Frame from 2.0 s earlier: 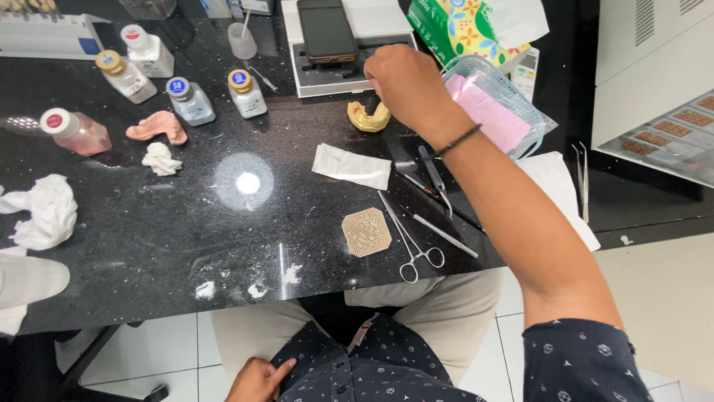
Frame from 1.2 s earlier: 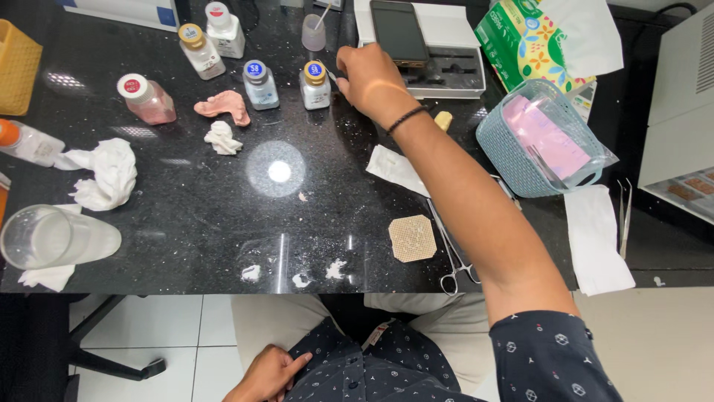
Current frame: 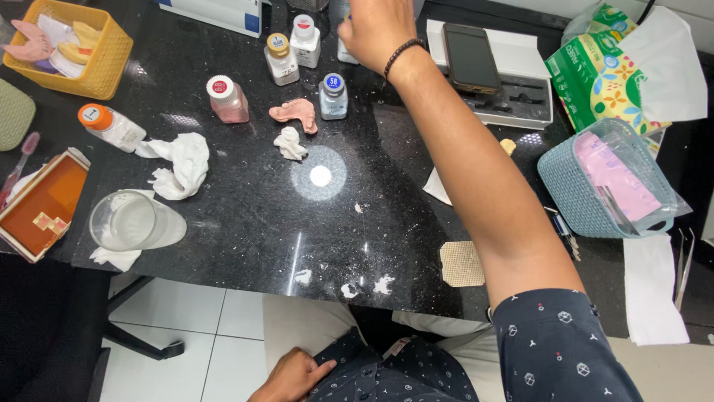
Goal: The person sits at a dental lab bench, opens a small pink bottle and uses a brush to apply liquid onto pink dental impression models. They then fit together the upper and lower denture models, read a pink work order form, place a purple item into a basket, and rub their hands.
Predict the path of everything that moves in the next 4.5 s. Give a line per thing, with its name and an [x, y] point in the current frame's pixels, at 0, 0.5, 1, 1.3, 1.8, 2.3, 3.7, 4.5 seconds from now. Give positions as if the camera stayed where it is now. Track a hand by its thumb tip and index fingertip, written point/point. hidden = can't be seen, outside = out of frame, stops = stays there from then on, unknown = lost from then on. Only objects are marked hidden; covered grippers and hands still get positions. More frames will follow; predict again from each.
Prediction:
blue powder bottle with silver cap: [332, 97] [330, 63] stops
small crumpled white tissue: [290, 144] [290, 144] [278, 164] [372, 166] [431, 312] [429, 144] [503, 216] [521, 231]
pink dental model: [296, 112] [296, 112] [296, 112] [296, 112] [296, 112] [296, 112] [325, 127] [462, 243]
folded white tissue: [436, 186] [436, 186] [436, 186] [436, 186] [436, 186] [436, 186] [453, 196] [494, 213]
silver scalpel: [564, 296] [564, 296] [564, 296] [564, 296] [564, 296] [534, 292] hidden [529, 287]
left hand: [332, 363]/[307, 389] [330, 366]/[302, 396] [327, 363]/[302, 394] [330, 370]/[303, 396] [439, 326]/[450, 297] [420, 158]/[435, 147] [337, 137]/[322, 102] [458, 261]/[465, 218]
right hand: [345, 23]/[348, 6] [327, 61]/[318, 26] [289, 166]/[290, 161] [390, 161]/[372, 165] [440, 317]/[438, 302] [566, 329]/[568, 321] [498, 216]/[493, 195] [501, 233]/[513, 228]

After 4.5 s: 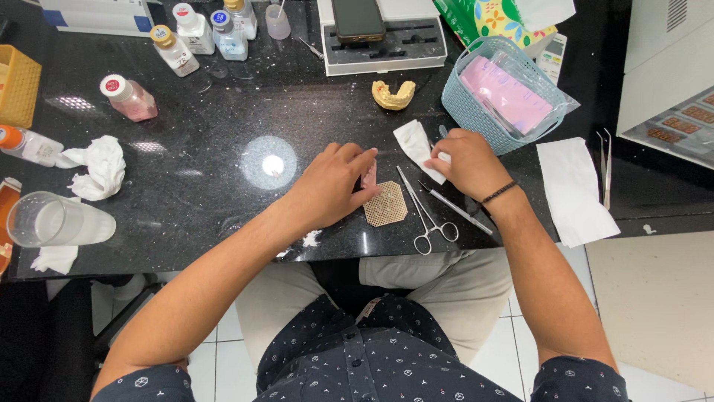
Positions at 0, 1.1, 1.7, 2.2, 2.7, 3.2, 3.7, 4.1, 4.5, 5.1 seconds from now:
small crumpled white tissue: [443, 159] [511, 174] [381, 101] [285, 115] [303, 85] [363, 102] stops
pink dental model: [369, 173] [409, 153] stops
folded white tissue: [419, 150] [448, 159] stops
yellow dental model: [393, 97] [399, 99] [420, 104] stops
silver scalpel: [460, 211] [460, 211] [460, 211] [460, 211] [460, 211] [460, 211] [453, 208] [485, 195] [484, 195] [485, 220]
small pink bottle: [131, 99] [131, 99] [131, 99] [131, 99] [131, 99] [131, 99] [131, 99] [131, 99] [131, 99] [235, 145]
white bottle cap with red sticker: [113, 86] [113, 86] [113, 86] [113, 86] [113, 86] [113, 86] [113, 86] [113, 86] [113, 86] [242, 137]
left hand: [376, 194]/[374, 153] [399, 121]/[367, 45] [278, 148]/[245, 96] [146, 264]/[135, 258] [153, 260]/[150, 254] [156, 256]/[170, 265] [301, 233]/[295, 246] [249, 126]/[246, 102] [93, 84]/[87, 64] [251, 161]/[240, 122]
right hand: [427, 165]/[437, 158] [494, 173]/[499, 152] [388, 101]/[388, 102] [297, 121]/[295, 123] [310, 89]/[307, 82] [418, 64]/[424, 76] [455, 217]/[456, 201] [483, 202]/[482, 191] [480, 204]/[482, 189] [457, 207]/[473, 196]

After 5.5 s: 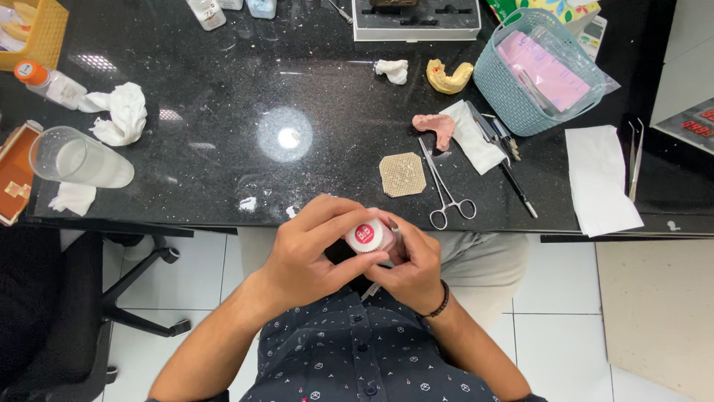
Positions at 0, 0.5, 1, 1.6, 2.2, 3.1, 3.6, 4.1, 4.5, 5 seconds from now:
silver scalpel: [371, 289] [383, 286] [393, 283] [363, 298] [327, 116] [314, 118] [312, 125] [312, 129] [321, 124] [310, 106]
small pink bottle: [379, 240] [362, 282] [372, 280] [338, 244] [248, 197] [221, 135] [221, 135] [221, 135] [221, 134] [245, 138]
white bottle cap with red sticker: [364, 234] [342, 282] [262, 219] [195, 168] stops
left hand: [381, 254]/[373, 209] [355, 300]/[335, 262] [270, 229]/[263, 213] [338, 274]/[331, 214] [260, 207]/[239, 179] [296, 188]/[294, 152] [299, 188]/[297, 150] [299, 189]/[296, 150] [239, 142]/[218, 124] [250, 148]/[231, 121]
right hand: [358, 254]/[379, 210] [358, 295]/[364, 258] [367, 294]/[377, 257] [332, 266]/[335, 220] [328, 120]/[322, 111] [321, 116]/[313, 114] [319, 120]/[311, 122] [319, 124]/[310, 126] [320, 125]/[309, 126] [305, 109]/[296, 109]

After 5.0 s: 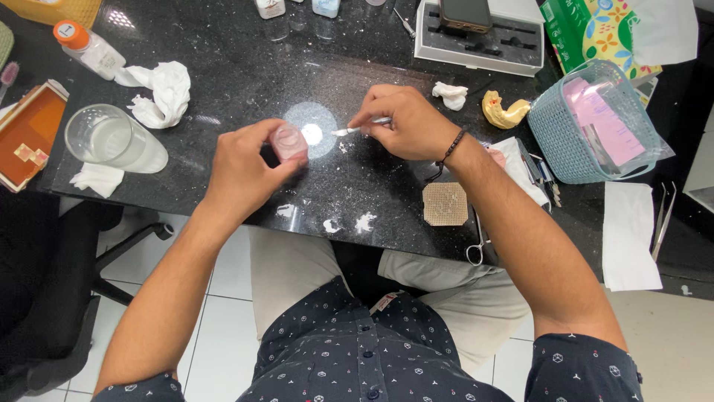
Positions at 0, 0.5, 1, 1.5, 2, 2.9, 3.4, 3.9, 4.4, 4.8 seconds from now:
silver scalpel: [366, 125] [360, 110] [361, 112] [372, 121] [376, 116] [371, 122] [365, 137] [369, 148] [381, 119] [369, 114]
small pink bottle: [289, 143] [318, 150] [317, 148] [313, 140] [264, 133] [295, 145] [295, 142] [292, 142] [315, 145] [322, 144]
left hand: [300, 160]/[286, 130] [328, 165]/[318, 136] [327, 163]/[317, 132] [324, 160]/[310, 123] [273, 153]/[260, 113] [301, 166]/[289, 120] [303, 161]/[291, 122] [299, 163]/[285, 123] [320, 165]/[314, 127] [328, 162]/[322, 124]
right hand: [362, 129]/[353, 128] [358, 126]/[339, 125] [356, 125]/[339, 122] [358, 138]/[338, 129] [381, 120]/[370, 111] [373, 125]/[365, 120] [368, 137]/[359, 138] [370, 149]/[361, 148] [378, 125]/[367, 123] [367, 129]/[351, 129]

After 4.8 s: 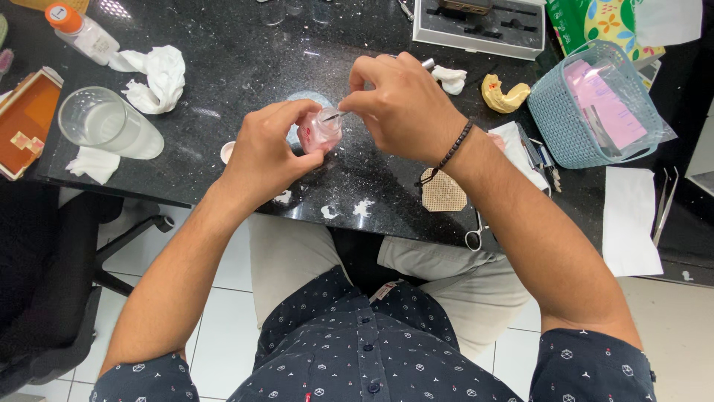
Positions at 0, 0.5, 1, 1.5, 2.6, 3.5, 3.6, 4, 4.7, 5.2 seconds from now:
silver scalpel: [366, 97] [376, 90] [432, 86] [380, 103] [388, 110] [358, 153] [358, 153] [377, 147] [381, 147] [369, 127]
small pink bottle: [320, 131] [319, 126] [307, 131] [314, 141] [250, 150] [262, 155] [262, 155] [261, 155] [264, 156] [250, 158]
left hand: [326, 147]/[319, 108] [323, 146]/[317, 108] [311, 149]/[301, 109] [317, 161]/[304, 125] [269, 162]/[238, 138] [277, 167]/[248, 137] [276, 167]/[247, 138] [274, 168]/[247, 139] [276, 167]/[249, 138] [263, 170]/[236, 140]
right hand: [365, 113]/[348, 113] [371, 104]/[355, 104] [427, 97]/[412, 95] [391, 117]/[384, 97] [393, 115]/[387, 110] [364, 154]/[360, 155] [364, 154]/[360, 155] [351, 159]/[355, 157] [361, 162]/[359, 158] [357, 136]/[357, 132]

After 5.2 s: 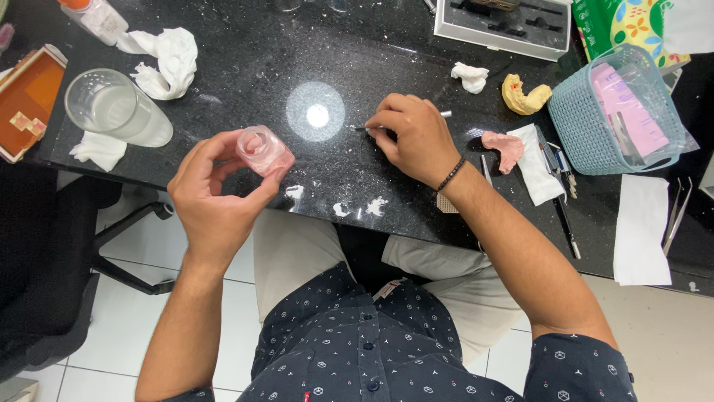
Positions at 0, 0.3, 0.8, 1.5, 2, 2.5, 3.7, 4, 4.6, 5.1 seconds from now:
silver scalpel: [385, 124] [395, 141] [392, 112] [396, 94] [384, 116] [382, 128] [350, 107] [337, 102] [371, 113] [459, 103]
small pink bottle: [264, 152] [273, 151] [284, 151] [273, 118] [273, 118] [273, 118] [283, 119] [297, 124] [304, 130] [294, 123]
left hand: [277, 165]/[251, 134] [284, 166]/[258, 135] [293, 165]/[271, 131] [285, 141]/[250, 98] [350, 178]/[348, 147] [348, 171]/[347, 139] [300, 134]/[254, 63] [312, 137]/[260, 56] [318, 147]/[274, 65] [307, 139]/[268, 76]
right hand: [372, 134]/[373, 129] [367, 156]/[365, 153] [382, 115]/[383, 109] [390, 95]/[384, 92] [376, 119]/[373, 118] [371, 133]/[366, 131] [333, 110]/[328, 104] [331, 108]/[323, 100] [350, 134]/[335, 120] [439, 114]/[429, 112]

